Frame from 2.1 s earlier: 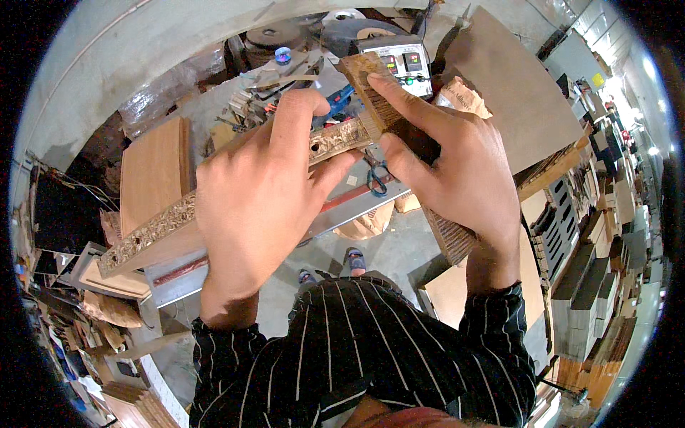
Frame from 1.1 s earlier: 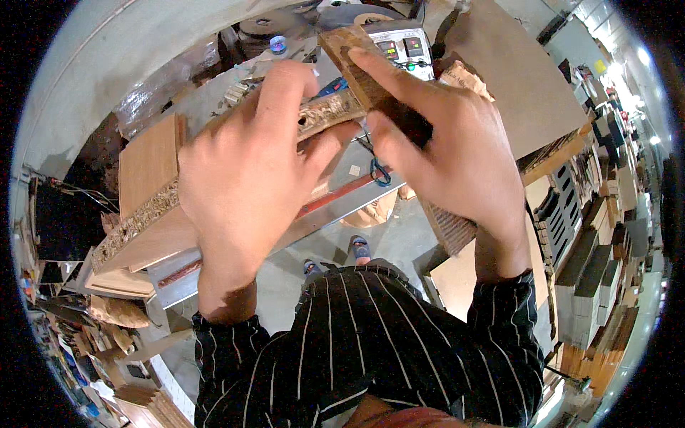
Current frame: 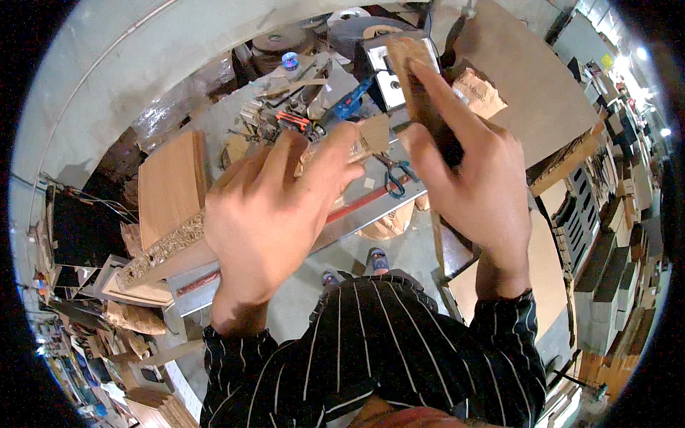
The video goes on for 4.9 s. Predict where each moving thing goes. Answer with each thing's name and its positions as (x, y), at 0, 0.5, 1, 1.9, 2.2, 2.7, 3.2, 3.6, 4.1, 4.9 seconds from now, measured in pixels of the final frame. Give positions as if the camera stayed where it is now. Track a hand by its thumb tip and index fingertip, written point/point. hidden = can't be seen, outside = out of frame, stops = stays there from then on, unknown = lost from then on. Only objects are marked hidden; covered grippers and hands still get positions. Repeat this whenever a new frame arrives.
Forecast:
wood-grain laminated chipboard panel: (198, 248) (189, 243) (187, 231) (185, 227) (185, 229) (185, 227) (186, 219) stops
flat rusty hand file: (441, 137) (445, 154) (428, 148) (398, 152) (395, 160) (398, 137) (402, 121) (399, 136) (395, 149) (406, 117)
left hand: (339, 173)/(343, 127) (316, 187)/(360, 143) (317, 169)/(347, 115) (312, 169)/(330, 119) (308, 165)/(328, 115) (311, 157)/(318, 116) (318, 147)/(331, 104) (314, 143)/(325, 102) (305, 147)/(320, 101) (324, 144)/(315, 110)
right hand: (427, 132)/(425, 67) (440, 144)/(437, 93) (423, 144)/(418, 78) (385, 152)/(371, 81) (380, 158)/(367, 86) (377, 140)/(360, 81) (379, 119)/(368, 67) (380, 133)/(365, 70) (373, 149)/(360, 81) (387, 113)/(371, 65)

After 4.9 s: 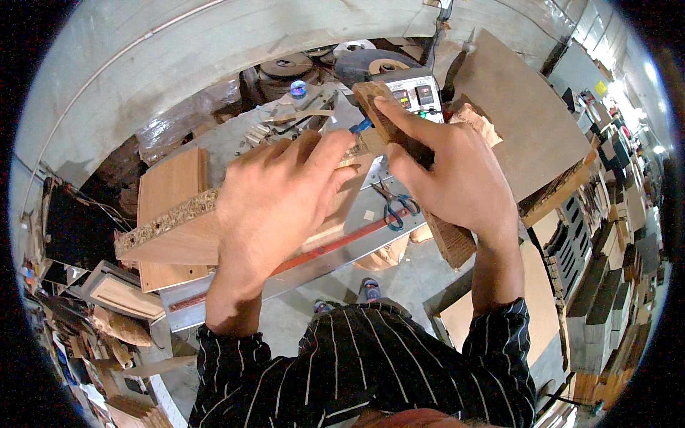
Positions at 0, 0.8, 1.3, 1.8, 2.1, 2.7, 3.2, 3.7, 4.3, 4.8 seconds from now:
wood-grain laminated chipboard panel: (211, 232) (212, 239) (206, 239) (208, 237) (209, 242) (285, 204) (276, 205) (279, 208) (283, 216) (288, 219)
flat rusty hand file: (417, 155) (402, 181) (405, 170) (401, 166) (420, 155) (375, 230) (357, 235) stops
left hand: (345, 175)/(340, 144) (328, 182)/(331, 160) (328, 174)/(333, 124) (327, 175)/(336, 121) (338, 182)/(342, 130) (343, 138)/(346, 106) (339, 126)/(340, 94) (338, 132)/(336, 105) (340, 143)/(341, 105) (341, 149)/(341, 115)
right hand: (402, 151)/(390, 107) (391, 181)/(379, 126) (393, 169)/(379, 118) (384, 163)/(376, 116) (404, 149)/(398, 105) (367, 218)/(378, 203) (349, 202)/(361, 188) (370, 131)/(357, 101) (372, 138)/(355, 117) (391, 112)/(374, 90)

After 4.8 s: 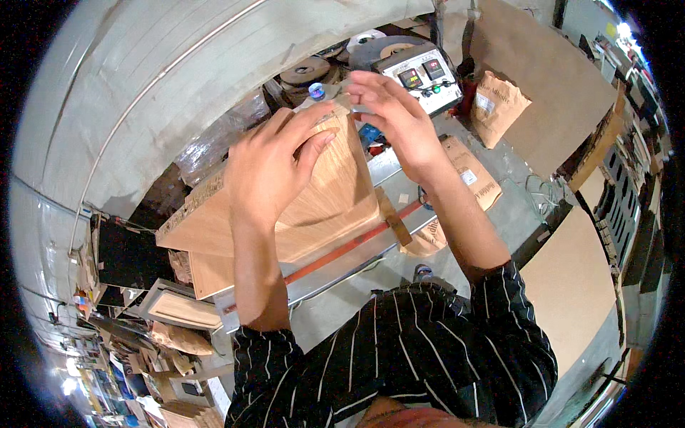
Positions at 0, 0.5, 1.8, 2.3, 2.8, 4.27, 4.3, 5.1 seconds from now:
wood-grain laminated chipboard panel: (293, 208) (295, 219) (286, 285) outside hidden hidden hidden hidden
left hand: (329, 137)/(323, 107) (333, 144)/(300, 112) (329, 291)/(231, 374) unknown
right hand: (367, 92)/(353, 77) (337, 107)/(328, 82) (349, 218)/(329, 170) (319, 340)/(306, 332) outside unknown

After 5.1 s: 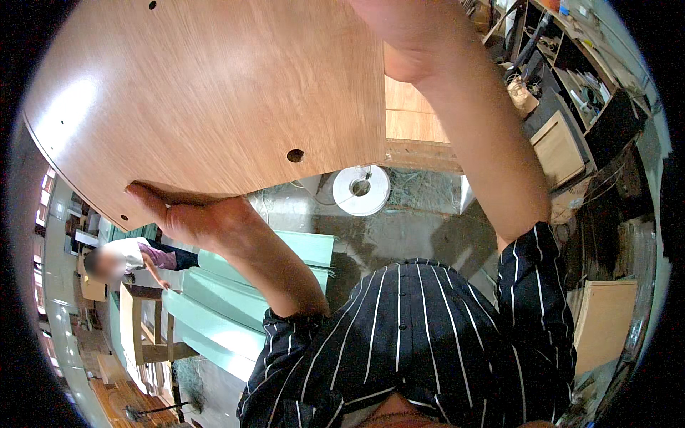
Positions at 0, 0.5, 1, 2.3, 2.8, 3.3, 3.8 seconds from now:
wood-grain laminated chipboard panel: (214, 80) (226, 74) (243, 80) (264, 64) (258, 58) (280, 40) (263, 53)
left hand: (128, 194)/(130, 157) (105, 231)/(97, 193) (120, 224)/(114, 176) (130, 213)/(120, 157) (139, 221)/(128, 173) (193, 149)/(195, 121) (195, 135)/(196, 124)
right hand: outside outside (392, 206)/(360, 106) (407, 195)/(389, 162) (417, 176)/(425, 116) (414, 161)/(411, 76) (408, 153)/(403, 60)

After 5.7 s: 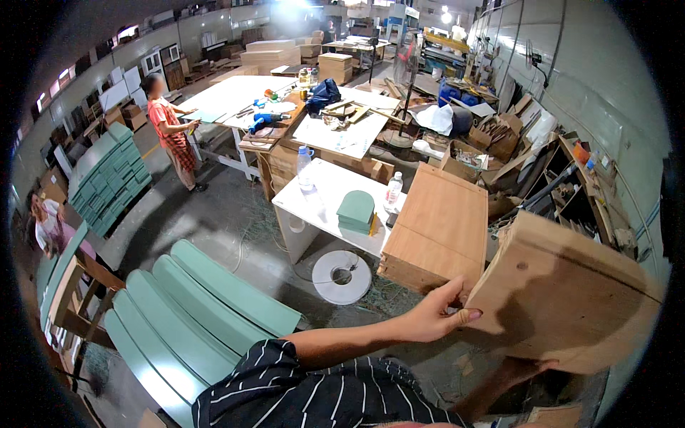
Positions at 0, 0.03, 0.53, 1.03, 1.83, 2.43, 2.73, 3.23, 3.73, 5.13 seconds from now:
wood-grain laminated chipboard panel: (562, 294) (565, 291) (565, 253) (450, 226) (275, 297) (342, 257) (393, 173) (515, 210) (473, 237) (449, 228)
left hand: (478, 313)/(479, 299) (482, 309)/(483, 297) (465, 234)/(472, 249) (312, 243)/(325, 240) (246, 317)/(254, 300) (323, 271)/(320, 258) (301, 232)/(318, 219) (440, 245)/(434, 245) (428, 286)/(419, 285) (423, 316)/(412, 326)
right hand: (557, 362)/(551, 340) (562, 363)/(556, 342) (606, 368)/(613, 351) (533, 296)/(537, 278) (424, 306)/(400, 270) (446, 270)/(438, 254) (478, 199)/(479, 189) (548, 246)/(540, 244) (513, 258)/(505, 263) (513, 318)/(514, 323)

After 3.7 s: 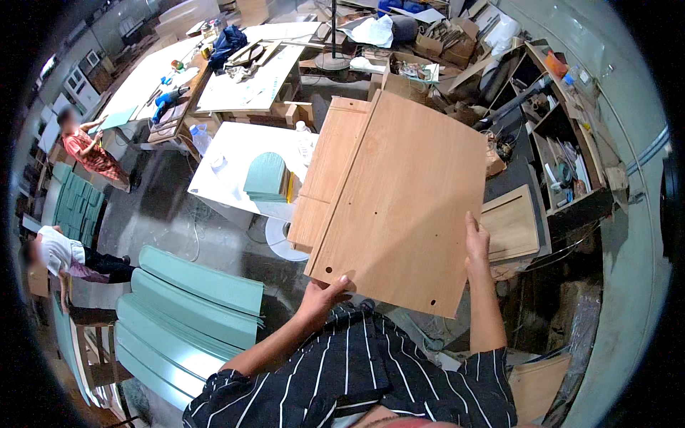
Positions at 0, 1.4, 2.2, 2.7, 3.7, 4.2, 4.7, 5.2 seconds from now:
wood-grain laminated chipboard panel: (405, 201) (372, 188) (372, 188) (372, 188) hidden hidden hidden hidden
wood-grain laminated chipboard panel: (538, 387) (538, 387) (538, 387) (526, 397) (537, 382) (560, 415) outside outside
left hand: (348, 278)/(343, 269) (348, 313)/(344, 319) (424, 427)/(423, 421) (483, 420)/(497, 425) outside unknown
right hand: (471, 212)/(463, 214) (472, 297)/(476, 299) outside outside (528, 423)/(529, 418) outside outside outside

